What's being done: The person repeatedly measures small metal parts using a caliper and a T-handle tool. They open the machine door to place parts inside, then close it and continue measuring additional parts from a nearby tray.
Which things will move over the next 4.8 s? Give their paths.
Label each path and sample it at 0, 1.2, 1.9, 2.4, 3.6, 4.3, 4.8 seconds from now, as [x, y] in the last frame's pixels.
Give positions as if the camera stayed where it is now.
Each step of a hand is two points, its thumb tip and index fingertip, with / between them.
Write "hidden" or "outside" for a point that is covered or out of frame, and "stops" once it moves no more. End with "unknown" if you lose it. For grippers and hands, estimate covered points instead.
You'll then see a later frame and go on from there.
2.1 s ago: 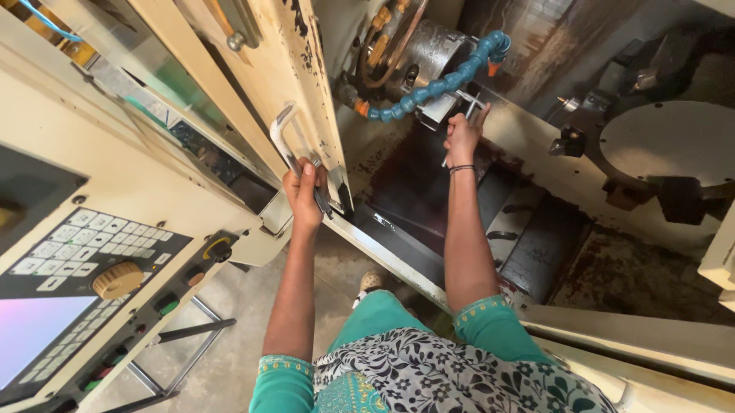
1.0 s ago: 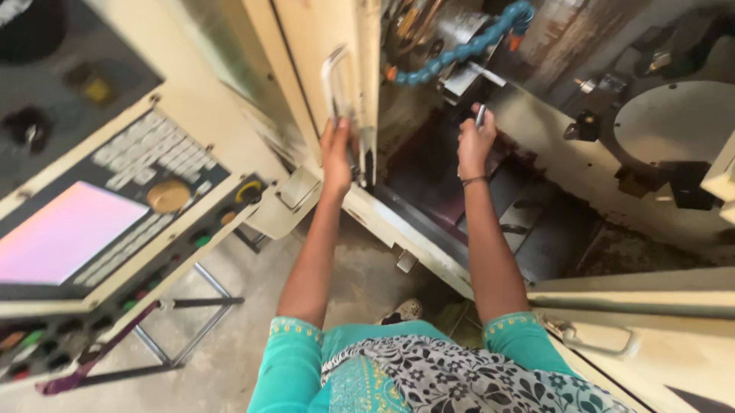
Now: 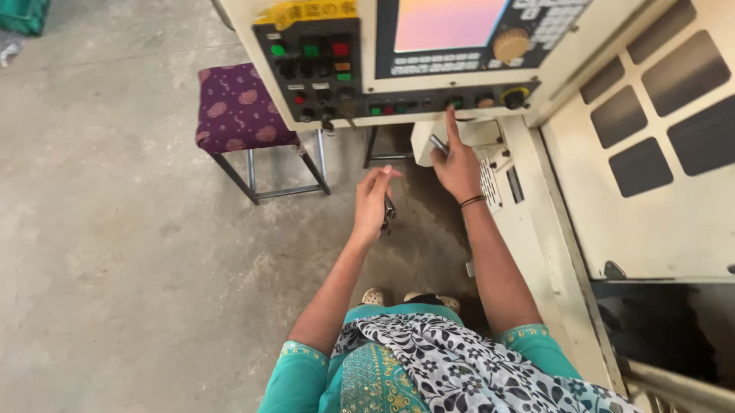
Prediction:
cream sliding machine door with windows: [678, 149] outside outside [734, 206] stops
bunch of flat metal snap gauges: [388, 212] [657, 363] outside [643, 406] [413, 213] [412, 225] [410, 231]
machined steel pin: [441, 146] outside outside outside [488, 200] [420, 218] [416, 228]
left hand: [388, 167]/[400, 175] outside outside outside [406, 193]/[416, 201] [408, 196]/[418, 210] [406, 202]/[415, 217]
right hand: [437, 147]/[454, 107] [644, 410]/[650, 402] outside outside [478, 201]/[478, 194] [420, 224]/[424, 217] [418, 231]/[419, 227]

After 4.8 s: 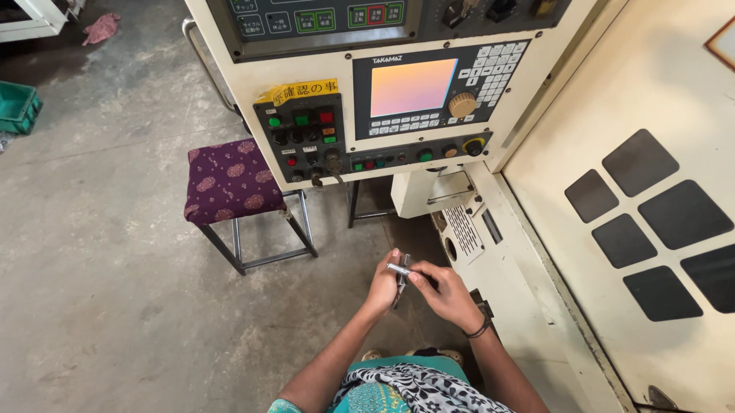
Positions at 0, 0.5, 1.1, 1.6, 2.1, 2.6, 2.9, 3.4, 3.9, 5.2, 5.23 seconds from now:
bunch of flat metal snap gauges: [402, 280] [413, 287] [427, 286] [435, 276] [438, 273] [435, 277] [444, 288] [550, 378] outside outside outside
machined steel pin: [408, 273] [415, 276] [465, 270] [441, 287] [439, 286] [434, 288] [442, 301] [521, 392] outside hidden hidden
left hand: [395, 252]/[405, 266] [410, 253]/[417, 268] [426, 257]/[439, 268] [423, 248]/[436, 259] [427, 246]/[435, 259] [427, 250]/[437, 262] [439, 261]/[443, 272] [565, 357]/[553, 366] outside outside outside
right hand: [410, 275]/[410, 272] [421, 277]/[423, 282] [446, 279]/[455, 282] [446, 296]/[450, 285] [446, 295]/[450, 293] [442, 301]/[448, 298] [447, 307]/[445, 307] [507, 393]/outside outside outside outside

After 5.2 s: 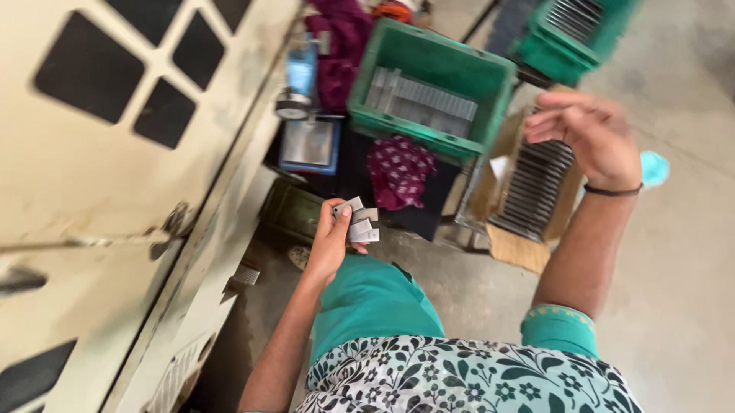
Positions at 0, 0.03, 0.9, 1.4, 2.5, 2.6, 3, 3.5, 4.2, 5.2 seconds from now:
bunch of flat metal snap gauges: [358, 220] [364, 221] [365, 239] [354, 231] outside outside outside outside outside outside
steel pin with stepped tip: hidden hidden hidden [531, 143] outside outside outside outside outside outside
left hand: [346, 208]/[352, 207] [351, 209]/[356, 208] [354, 227]/[358, 222] [339, 223]/[344, 214] outside outside outside outside outside outside
right hand: [574, 114]/[549, 104] [582, 112]/[561, 101] [520, 161]/[527, 147] [537, 133]/[535, 139] outside outside outside outside outside outside

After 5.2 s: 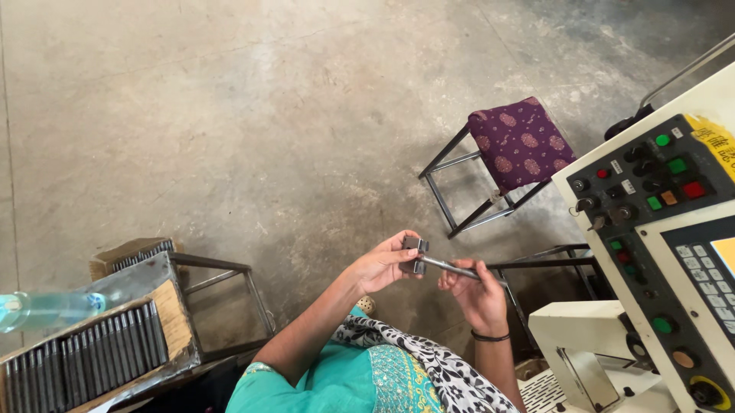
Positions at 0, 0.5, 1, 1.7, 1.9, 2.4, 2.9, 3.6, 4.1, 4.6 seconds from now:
bunch of flat metal snap gauges: [413, 256] [419, 258] [446, 271] [496, 382] outside outside outside outside outside outside
steel pin with stepped tip: [458, 270] [459, 271] [485, 294] outside outside outside outside outside outside outside
left hand: [413, 249]/[417, 242] [417, 252]/[423, 244] [448, 265]/[455, 259] [505, 377]/[513, 387] outside outside outside outside outside outside
right hand: [482, 261]/[458, 265] [477, 263]/[454, 265] [508, 297]/[486, 295] outside outside outside outside outside outside outside

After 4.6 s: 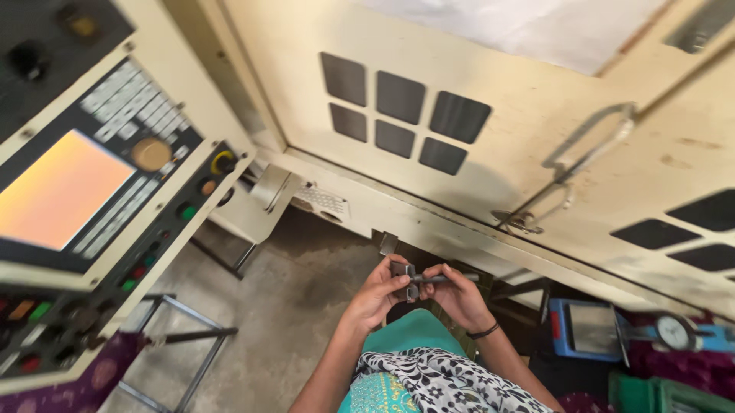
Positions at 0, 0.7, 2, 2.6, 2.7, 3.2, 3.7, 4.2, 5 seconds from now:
bunch of flat metal snap gauges: [404, 281] [299, 306] [328, 301] [382, 287] [383, 290] [392, 280] [401, 242] [403, 236] [352, 251]
steel pin with stepped tip: [442, 278] [339, 271] [364, 278] [419, 282] [420, 286] [433, 279] [462, 241] [460, 234] [408, 209]
left hand: [405, 276]/[404, 263] [295, 302]/[291, 292] [326, 297]/[322, 285] [378, 285]/[379, 270] [378, 284]/[383, 272] [378, 267]/[390, 260] [392, 234]/[399, 222] [398, 229]/[402, 214] [336, 225]/[361, 223]
right hand: [448, 265]/[428, 275] [341, 255]/[330, 274] [371, 259]/[361, 277] [423, 268]/[406, 279] [427, 272]/[409, 283] [451, 268]/[426, 277] [493, 231]/[462, 241] [494, 212]/[462, 234] [418, 207]/[398, 199]

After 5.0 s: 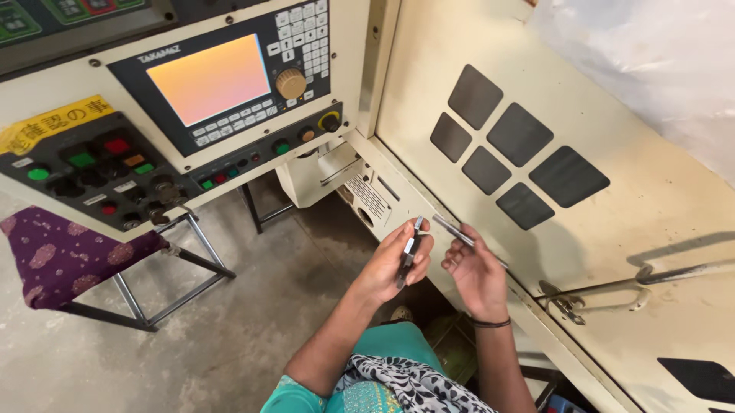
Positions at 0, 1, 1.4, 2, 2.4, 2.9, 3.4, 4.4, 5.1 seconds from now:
bunch of flat metal snap gauges: [409, 252] [384, 252] [383, 256] [373, 256] [347, 259] [343, 257] [340, 257] [327, 240] [351, 218]
steel pin with stepped tip: [469, 241] [424, 270] [430, 279] [424, 280] [403, 280] [400, 278] [398, 275] [412, 240] [413, 240]
left hand: [407, 222]/[428, 231] [383, 221]/[408, 238] [387, 221]/[407, 246] [377, 220]/[398, 245] [346, 220]/[371, 249] [342, 219]/[367, 247] [338, 220]/[365, 246] [320, 205]/[347, 222] [346, 208]/[346, 195]
right hand: [480, 243]/[463, 228] [414, 273]/[412, 259] [417, 280]/[413, 268] [411, 281]/[408, 269] [390, 285]/[386, 275] [385, 284]/[384, 271] [386, 280]/[385, 266] [404, 250]/[394, 234] [407, 250]/[396, 236]

